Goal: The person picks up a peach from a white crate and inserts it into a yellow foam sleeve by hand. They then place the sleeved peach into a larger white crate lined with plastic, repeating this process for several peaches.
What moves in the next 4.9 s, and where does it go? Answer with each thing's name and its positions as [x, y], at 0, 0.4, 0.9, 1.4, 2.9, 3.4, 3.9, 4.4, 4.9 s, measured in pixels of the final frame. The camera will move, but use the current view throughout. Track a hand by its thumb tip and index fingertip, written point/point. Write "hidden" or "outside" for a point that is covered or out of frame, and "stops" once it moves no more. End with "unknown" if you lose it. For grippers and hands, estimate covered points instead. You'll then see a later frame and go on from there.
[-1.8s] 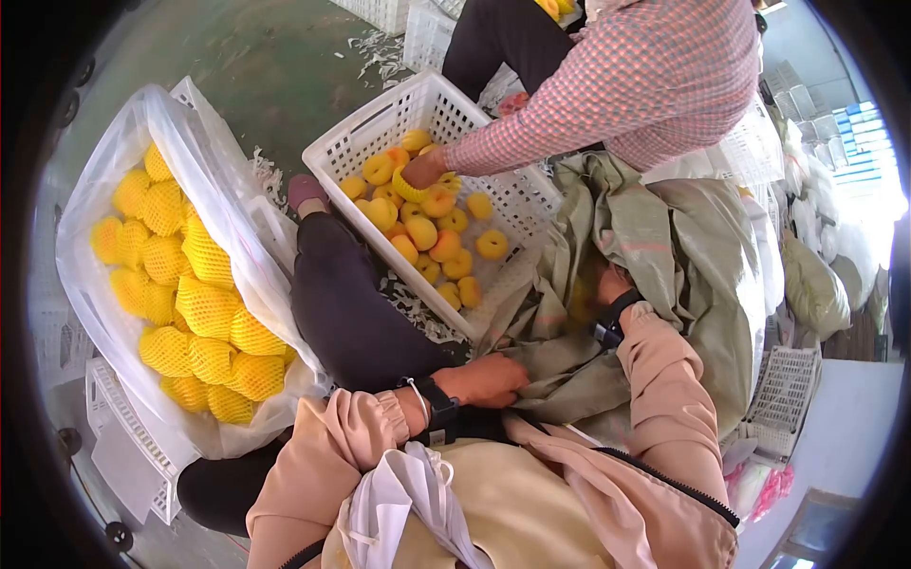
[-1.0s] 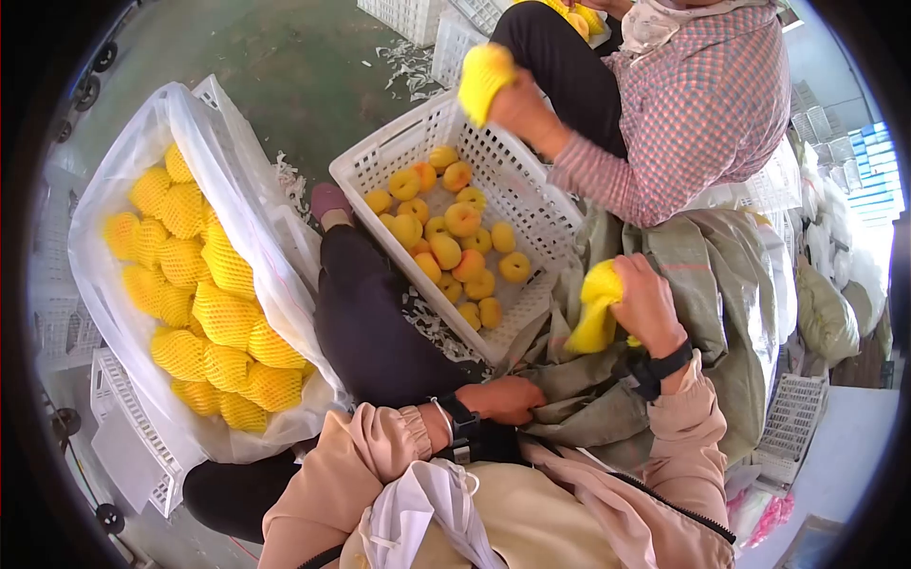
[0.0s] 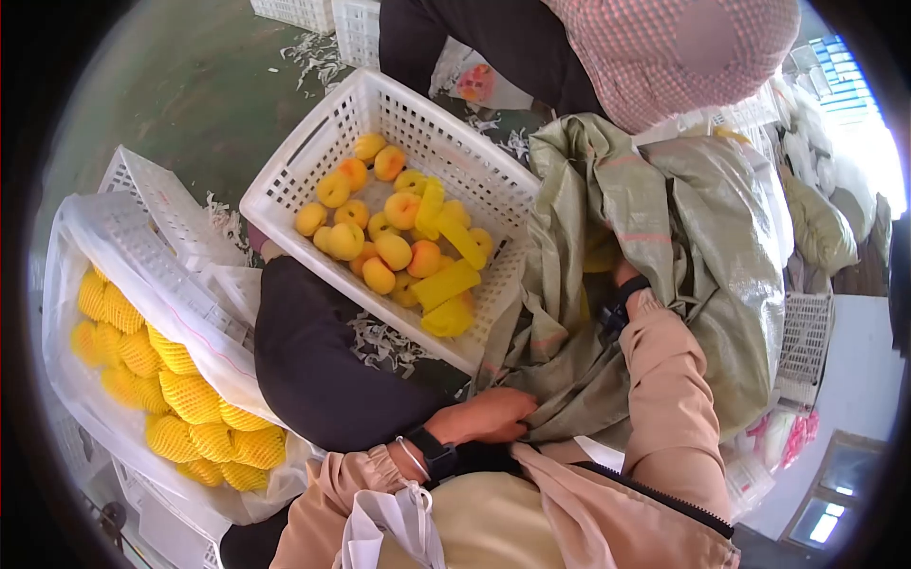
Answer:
small bunch of yellow foam sleeves: hidden [615, 271] [402, 256] hidden hidden hidden hidden hidden hidden
yellow foam sleeve: hidden hidden hidden [294, 485] [200, 443] [213, 492] [225, 542] [264, 566] [213, 533]
yellow peach: hidden hidden hidden hidden [346, 231] [186, 492] outside outside [215, 534]
left hand: [520, 430]/[525, 417] [524, 426]/[530, 416] [475, 435]/[485, 407] [287, 515]/[248, 516] [184, 475]/[186, 447] [193, 504]/[202, 467] outside/[223, 540] outside/[250, 558] [222, 546]/[190, 524]
right hand: [618, 247]/[621, 220] [632, 256]/[630, 239] [414, 245]/[418, 228] [340, 470]/[312, 451] [335, 232]/[342, 216] [234, 536]/[149, 454] [231, 529]/[207, 515] [251, 557]/[237, 544] [216, 538]/[199, 513]

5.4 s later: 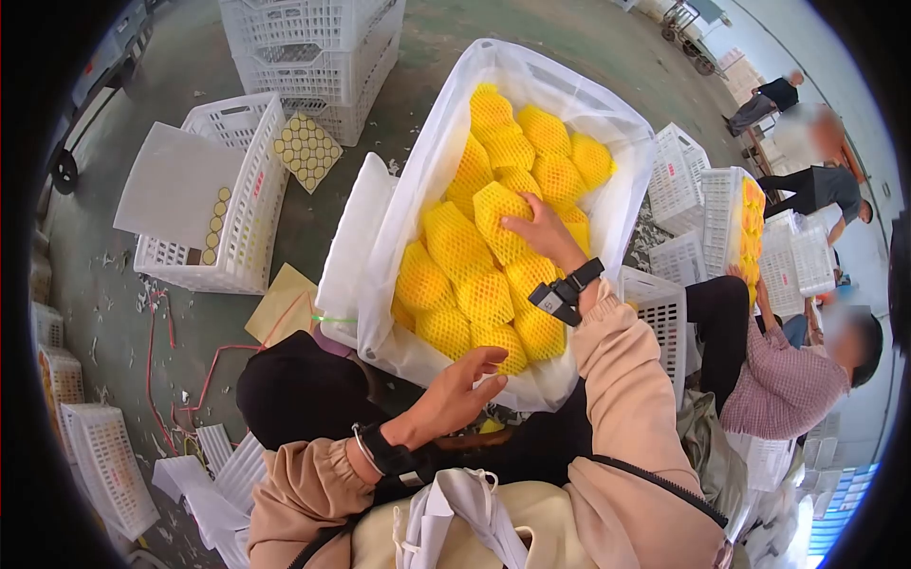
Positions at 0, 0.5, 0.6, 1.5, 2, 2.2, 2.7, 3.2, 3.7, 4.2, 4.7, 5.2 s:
yellow foam sleeve: hidden hidden hidden [678, 359] [578, 426] [545, 421] [593, 354] [556, 329] [566, 332] [585, 320] [557, 404] [578, 383]
red-blushed peach: hidden hidden hidden hidden hidden hidden hidden [597, 383] [638, 372] [588, 354] [541, 435] [543, 412]
left hand: [506, 380]/[502, 356] [521, 386]/[520, 371] [523, 386]/[524, 374] [572, 376]/[574, 363] [560, 415]/[565, 404] [531, 396]/[542, 388] [556, 333]/[585, 335] [539, 315]/[546, 312] [553, 316]/[559, 317] [574, 368]/[583, 339] [530, 446]/[554, 397] [541, 426]/[558, 379]
right hand: [508, 217]/[524, 193] [548, 206]/[560, 186] [639, 218]/[635, 203] [676, 366]/[680, 360] [598, 398]/[570, 379] [562, 397]/[546, 384] [615, 355]/[614, 337] [607, 381]/[606, 384] [645, 374]/[641, 371] [598, 366]/[603, 338] [525, 426]/[524, 388] [588, 383]/[604, 373]

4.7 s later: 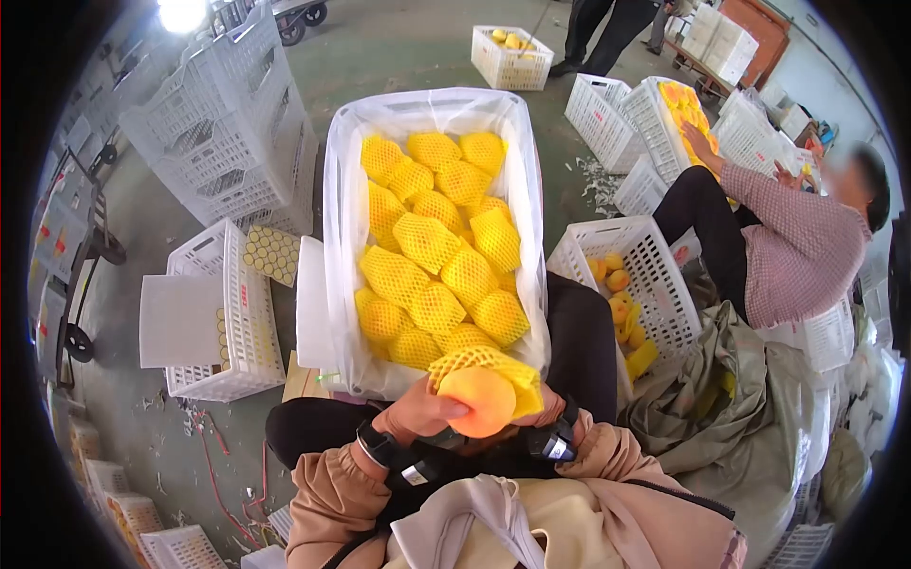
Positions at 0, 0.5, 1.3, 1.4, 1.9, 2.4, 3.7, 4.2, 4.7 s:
yellow foam sleeve: [491, 370] [492, 342] [489, 232] [473, 209] [455, 208] [464, 212] stops
red-blushed peach: [477, 401] [468, 379] [490, 234] [473, 209] [455, 208] [464, 212] stops
yellow foam sleeve: hidden hidden hidden hidden hidden hidden [487, 344] [480, 396] [527, 386]
left hand: [465, 412]/[487, 365] [470, 392]/[480, 347] [473, 377]/[464, 348] [467, 372]/[462, 347] [475, 377]/[475, 356] [495, 378]/[499, 364] [460, 349]/[447, 327] [451, 374]/[464, 363] [483, 395]/[516, 368]
right hand: [481, 401]/[465, 368] [514, 341]/[521, 326] [493, 236]/[493, 223] [470, 204]/[483, 187] [459, 211]/[470, 189] [690, 227]/[678, 229] [524, 360]/[532, 355] [468, 347]/[450, 354] [495, 336]/[487, 336]

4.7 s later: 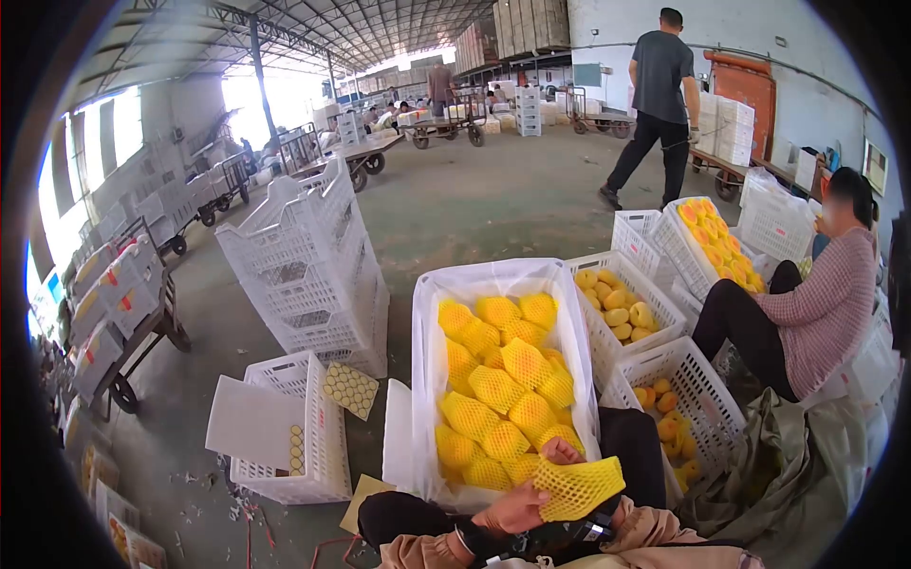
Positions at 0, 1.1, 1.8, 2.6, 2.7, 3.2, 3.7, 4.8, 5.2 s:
yellow foam sleeve: [578, 486] [527, 441] [540, 450] [493, 458] [493, 449] [548, 495] [493, 457] [546, 332] [546, 334]
yellow peach: hidden hidden [654, 353] [512, 462] [506, 466] [519, 517] [493, 457] [546, 332] [546, 334]
left hand: [543, 492]/[569, 474] [510, 431]/[529, 427] [522, 444]/[538, 441] [510, 471]/[516, 456] [493, 471]/[512, 456] [493, 523]/[535, 488] [495, 463]/[473, 431] [500, 474]/[499, 457] [512, 477]/[510, 461]
right hand: [552, 452]/[546, 453] [644, 398]/[648, 397] [661, 352]/[657, 342] [512, 481]/[509, 439] [518, 474]/[525, 429] [538, 486]/[519, 479] [528, 458]/[526, 450] [541, 326]/[548, 311] [544, 321]/[546, 307]

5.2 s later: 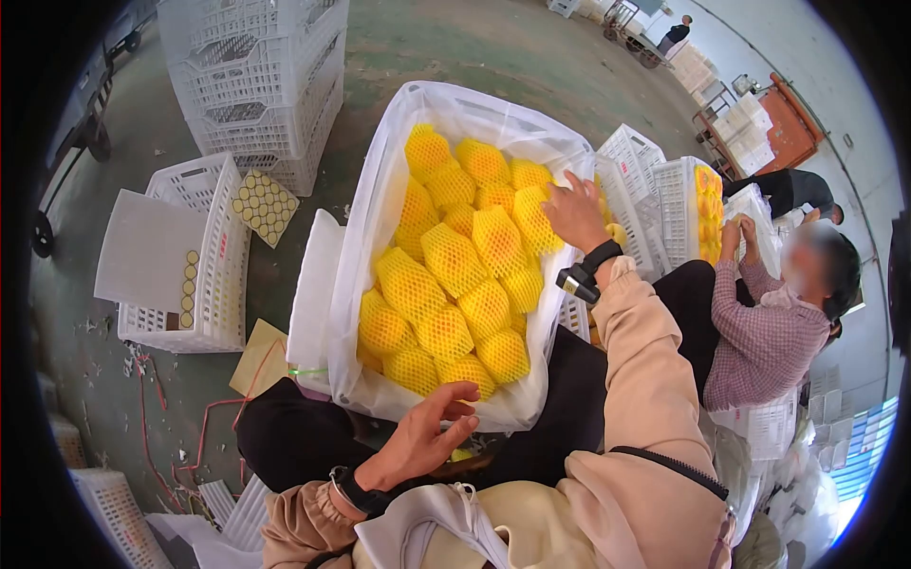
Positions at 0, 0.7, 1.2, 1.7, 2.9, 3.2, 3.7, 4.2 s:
left hand: [476, 421]/[473, 391] [488, 428]/[487, 395] [494, 437]/[497, 406] [504, 416]/[504, 400] [512, 423]/[507, 414] [524, 429]/[523, 419] [544, 444]/[551, 418] [523, 429]/[539, 414]
right hand: [545, 204]/[552, 188] [545, 239]/[554, 194] [563, 245]/[559, 249] [620, 393]/[621, 393] [593, 403]/[595, 399] [607, 400]/[612, 395] [560, 424]/[562, 406] [559, 389]/[544, 385]

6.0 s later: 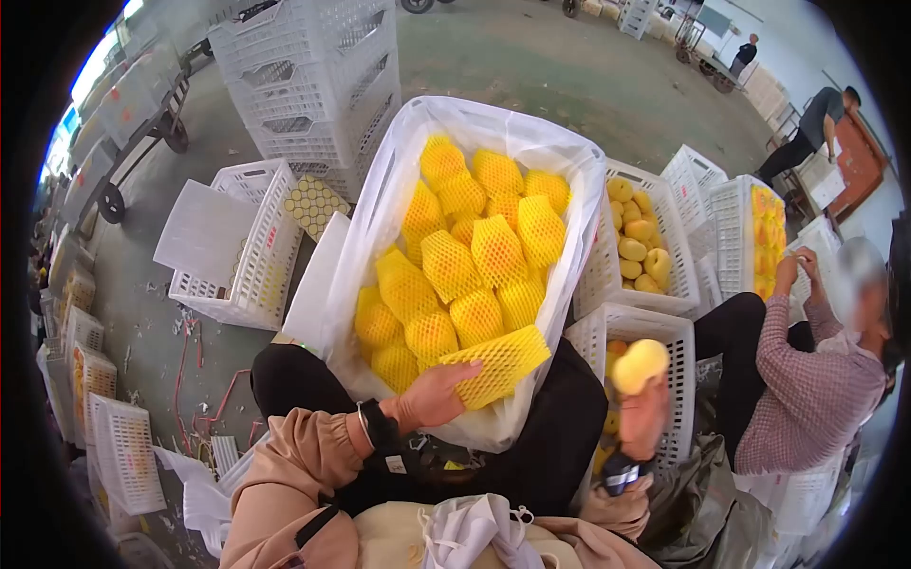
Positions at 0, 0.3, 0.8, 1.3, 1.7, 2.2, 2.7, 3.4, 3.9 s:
yellow foam sleeve: [495, 366] [435, 358] [411, 457] [368, 393] [382, 380] [425, 210] [403, 228] stops
yellow peach: [641, 366] [455, 389] [374, 473] [365, 395] [382, 381] [425, 210] [403, 228] stops
left hand: [483, 385]/[498, 371] [445, 412]/[460, 389] [351, 479]/[406, 450] [374, 403]/[371, 354] [362, 391]/[373, 350] [367, 391]/[377, 366] [346, 297]/[349, 282] [401, 284]/[407, 260] [423, 308]/[430, 278]
right hand: [646, 381]/[654, 360] [463, 397]/[480, 371] [398, 454]/[390, 428] [368, 437]/[368, 441] [397, 392]/[400, 363] [419, 207]/[447, 190] [399, 227]/[424, 207] [666, 292]/[654, 285] [598, 452]/[606, 437]

